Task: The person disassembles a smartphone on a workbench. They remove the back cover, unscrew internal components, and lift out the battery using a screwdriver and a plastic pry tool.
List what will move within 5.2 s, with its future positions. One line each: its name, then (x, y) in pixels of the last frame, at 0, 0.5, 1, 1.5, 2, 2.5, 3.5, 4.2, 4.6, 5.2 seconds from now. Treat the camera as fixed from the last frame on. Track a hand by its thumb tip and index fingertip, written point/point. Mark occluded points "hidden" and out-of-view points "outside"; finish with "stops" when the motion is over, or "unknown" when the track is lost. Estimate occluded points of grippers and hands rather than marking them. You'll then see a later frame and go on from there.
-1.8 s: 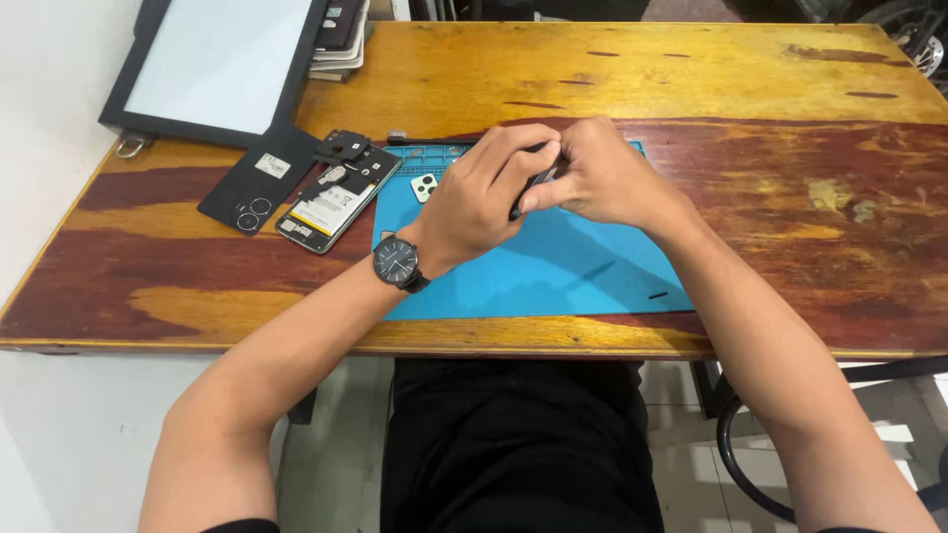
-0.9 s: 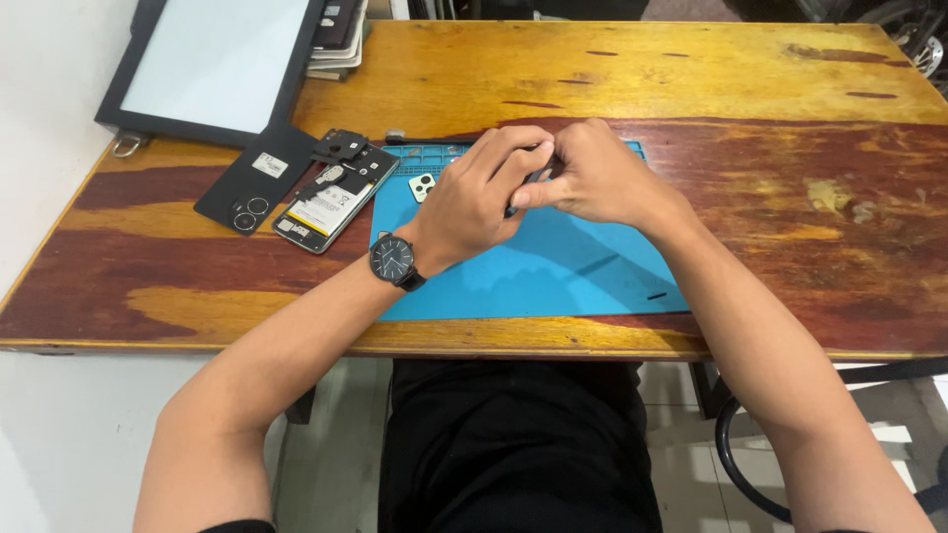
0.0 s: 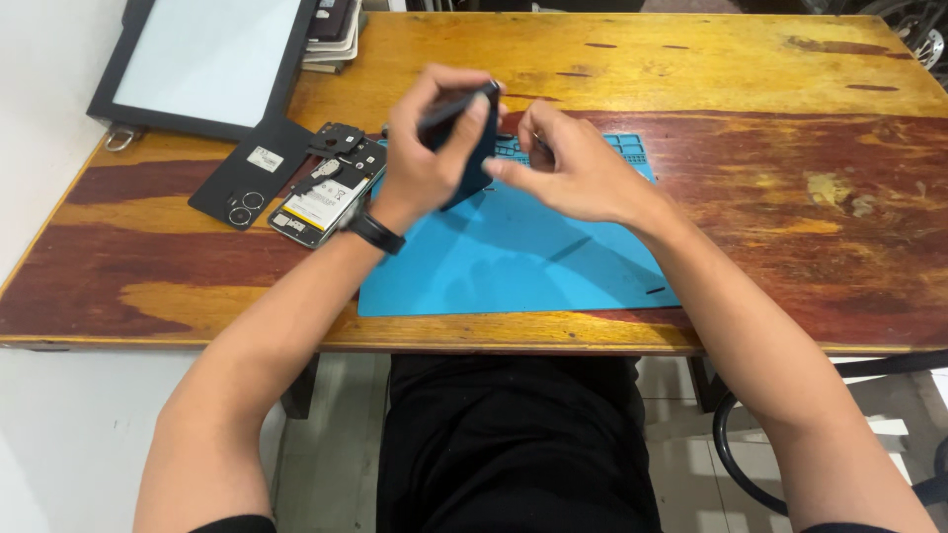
black smartphone: (465, 148) (443, 145) (462, 157) (467, 158) (475, 153) (485, 177) stops
blue-handled pry tool: (539, 150) (538, 125) (523, 127) (521, 131) (535, 139) (553, 177) (551, 182) (545, 184) (539, 180) hidden
left hand: (485, 105)/(485, 87) (434, 66)/(455, 59) (462, 78)/(481, 78) (476, 97)/(485, 88) (507, 135)/(498, 111) (530, 189)/(531, 170) (527, 190)/(535, 168) (525, 189)/(525, 163) (516, 183)/(521, 156) (531, 187)/(532, 163)
right hand: (500, 172)/(538, 159) (522, 124)/(518, 122) (511, 133)/(518, 120) (506, 128)/(517, 124) (523, 156)/(518, 136) (513, 214)/(557, 215) (507, 223)/(553, 218) (496, 217)/(561, 215) (491, 207)/(536, 210) (497, 227)/(545, 208)

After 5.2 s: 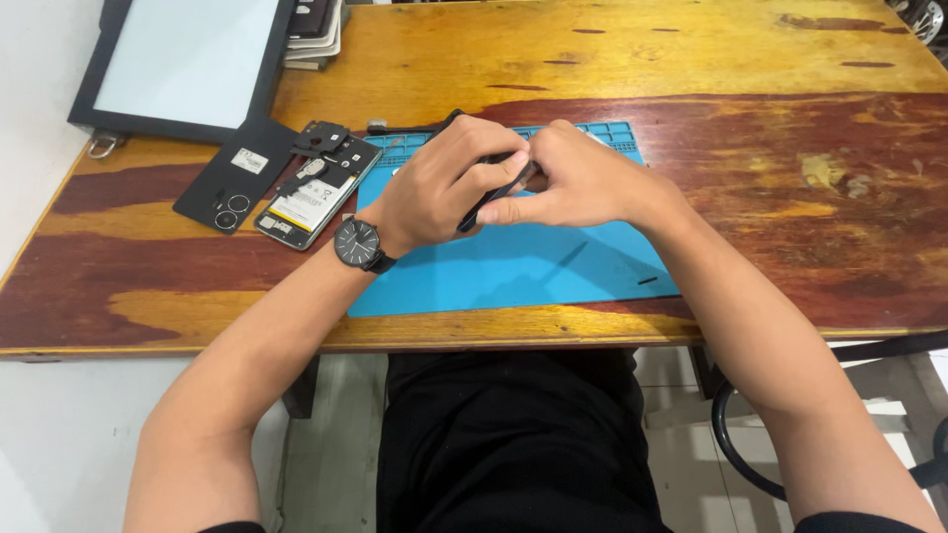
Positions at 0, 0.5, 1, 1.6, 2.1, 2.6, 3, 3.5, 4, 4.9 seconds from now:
black smartphone: (481, 170) (482, 168) (484, 167) (485, 168) (484, 178) (471, 155) (484, 162) (473, 150) (486, 158) (493, 157)
black plastic phone back frame: (478, 164) (477, 162) (480, 161) (480, 162) hidden hidden hidden hidden hidden (486, 134)
left hand: (523, 180)/(522, 156) (518, 181)/(524, 155) (516, 177)/(525, 154) (517, 178)/(523, 155) (519, 169)/(514, 142) (477, 110)/(482, 96) (493, 130)/(497, 117) (504, 159)/(505, 140) (522, 146)/(519, 128) (509, 185)/(508, 173)
right hand: (490, 222)/(540, 201) (492, 219)/(549, 203) (492, 219)/(549, 206) (489, 220)/(546, 198) (481, 220)/(502, 208) (473, 182)/(548, 185) (476, 210)/(530, 199) (467, 224)/(495, 152) (463, 195)/(500, 139) (465, 242)/(550, 200)

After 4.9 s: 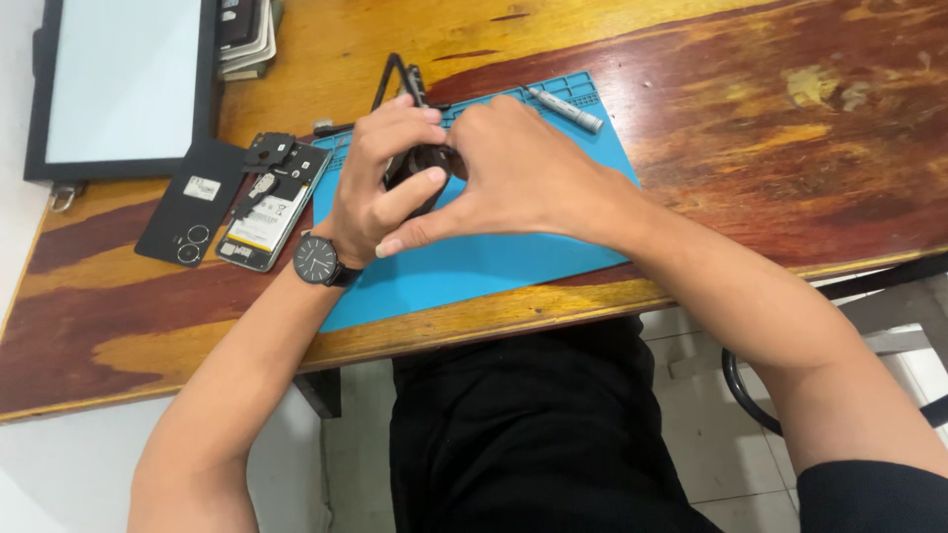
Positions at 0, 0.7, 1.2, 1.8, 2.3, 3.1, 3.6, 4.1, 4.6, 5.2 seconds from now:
black smartphone: (416, 157) (420, 169) (432, 133) (425, 128) (421, 120) (422, 110) (432, 120) (436, 127) (436, 140) (460, 155)
black plastic phone back frame: (403, 133) (412, 160) (428, 133) (414, 129) (408, 120) (403, 102) (408, 103) (412, 108) (350, 82) (397, 183)
blue-handled pry tool: hidden hidden hidden hidden hidden hidden hidden hidden (539, 139) (533, 90)
left hand: (446, 181)/(433, 173) (451, 181)/(438, 137) (441, 135)/(404, 64) (434, 178)/(407, 70) (436, 163)/(413, 81) (443, 141)/(368, 57) (449, 144)/(366, 60) (459, 161)/(381, 65) (403, 95)/(316, 34) (424, 134)/(418, 76)
right hand: (398, 255)/(489, 192) (410, 235)/(480, 157) (397, 215)/(459, 101) (417, 134)/(464, 112) (412, 133)/(451, 120) (427, 136)/(476, 100) (440, 149)/(465, 88) (455, 146)/(461, 113) (471, 92)/(473, 91) (467, 94)/(460, 95)

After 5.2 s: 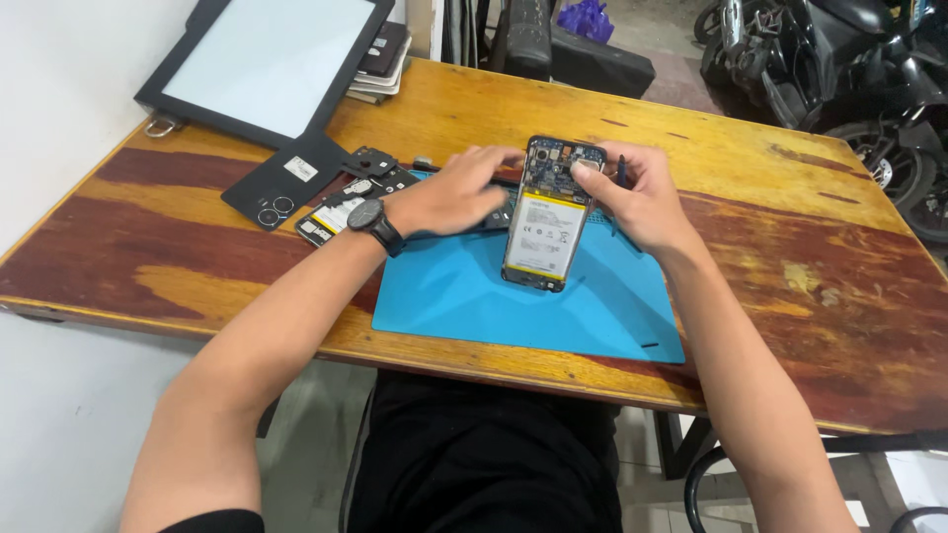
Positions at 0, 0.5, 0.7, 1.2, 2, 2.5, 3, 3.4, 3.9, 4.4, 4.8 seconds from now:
black smartphone: (550, 213) (508, 184) (493, 174) (497, 180) (497, 184) (491, 183) (485, 184) (486, 179) (476, 180) stops
black plastic phone back frame: (477, 218) hidden hidden hidden (453, 205) stops
blue-handled pry tool: (625, 187) (600, 164) (590, 153) (559, 181) (568, 196) (563, 220) (569, 234) (567, 255) (560, 262) (559, 263) (555, 270)
left hand: (521, 188)/(523, 145) (520, 169)/(524, 140) (511, 142)/(516, 131) (518, 149)/(516, 131) (527, 171)/(518, 135) (522, 166)/(505, 136) (515, 166)/(497, 136) (516, 167)/(501, 132) (503, 160)/(489, 135) stops
right hand: (576, 172)/(566, 171) (593, 128)/(571, 133) (571, 143)/(557, 134) (541, 167)/(541, 154) (546, 165)/(546, 163) (534, 187)/(530, 184) (538, 211)/(532, 213) (522, 238)/(520, 236) (520, 243)/(515, 243) (516, 254)/(514, 253) (509, 261)/(506, 257)

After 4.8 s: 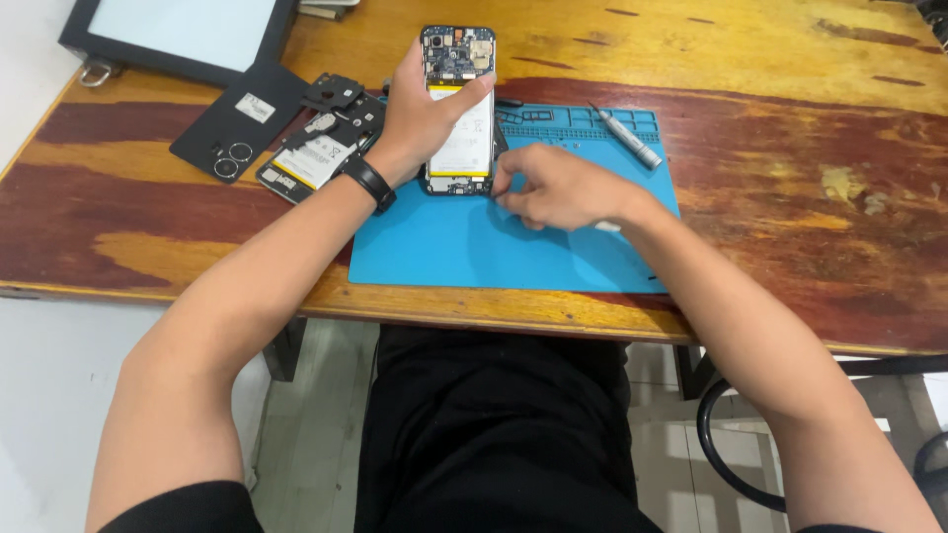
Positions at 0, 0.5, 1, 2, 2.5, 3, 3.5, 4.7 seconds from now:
black smartphone: (459, 111) (458, 116) (460, 120) (458, 119) (457, 117) (457, 122) (454, 121) (490, 143)
blue-handled pry tool: (557, 212) (554, 199) (551, 187) (543, 188) (530, 189) hidden hidden (546, 111)
left hand: (489, 83)/(465, 59) (472, 82)/(488, 74) (469, 86)/(485, 89) (463, 84)/(478, 85) (461, 80)/(471, 78) (464, 84)/(479, 86) (459, 84)/(476, 84) (474, 79)/(514, 92)
right hand: (505, 206)/(502, 201) (517, 211)/(517, 196) (531, 195)/(518, 187) (525, 195)/(520, 191) (511, 195)/(516, 192) (494, 198)/(489, 193) (485, 206)/(488, 200) (532, 103)/(521, 83)

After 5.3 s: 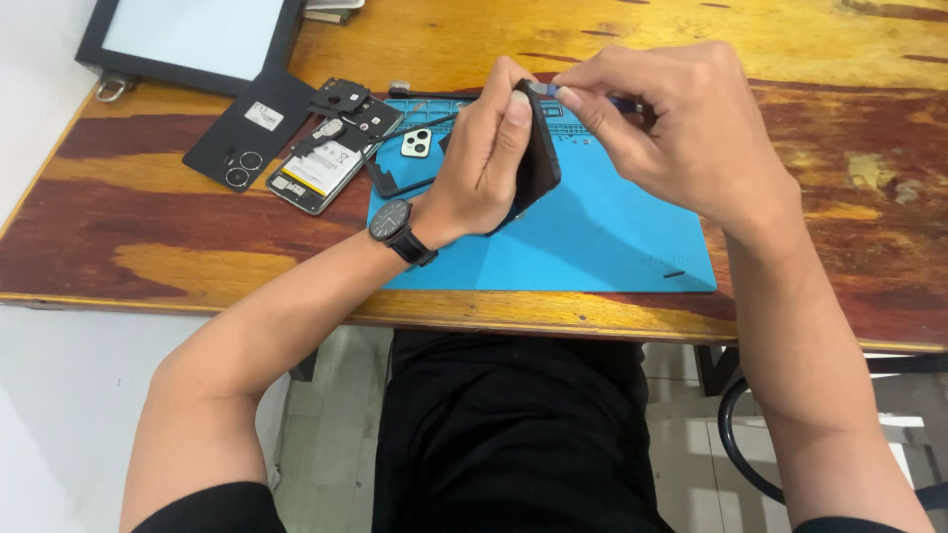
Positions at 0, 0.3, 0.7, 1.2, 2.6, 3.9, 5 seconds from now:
black smartphone: (533, 160) (539, 157) (518, 142) (501, 137) (480, 135) (476, 137) (461, 131)
blue-handled pry tool: (595, 99) (598, 99) (607, 119) (586, 114) (545, 132) (533, 141) (506, 176)
left hand: (523, 100)/(533, 111) (530, 98)/(531, 106) (502, 69)/(509, 77) (477, 56)/(489, 73) (476, 50)/(480, 82) (474, 49)/(487, 81) (426, 30)/(456, 62)
right hand: (565, 94)/(569, 83) (571, 95)/(574, 85) (578, 121)/(588, 107) (549, 108)/(558, 91) (518, 128)/(528, 124) (507, 136)/(521, 136) (479, 171)/(492, 169)

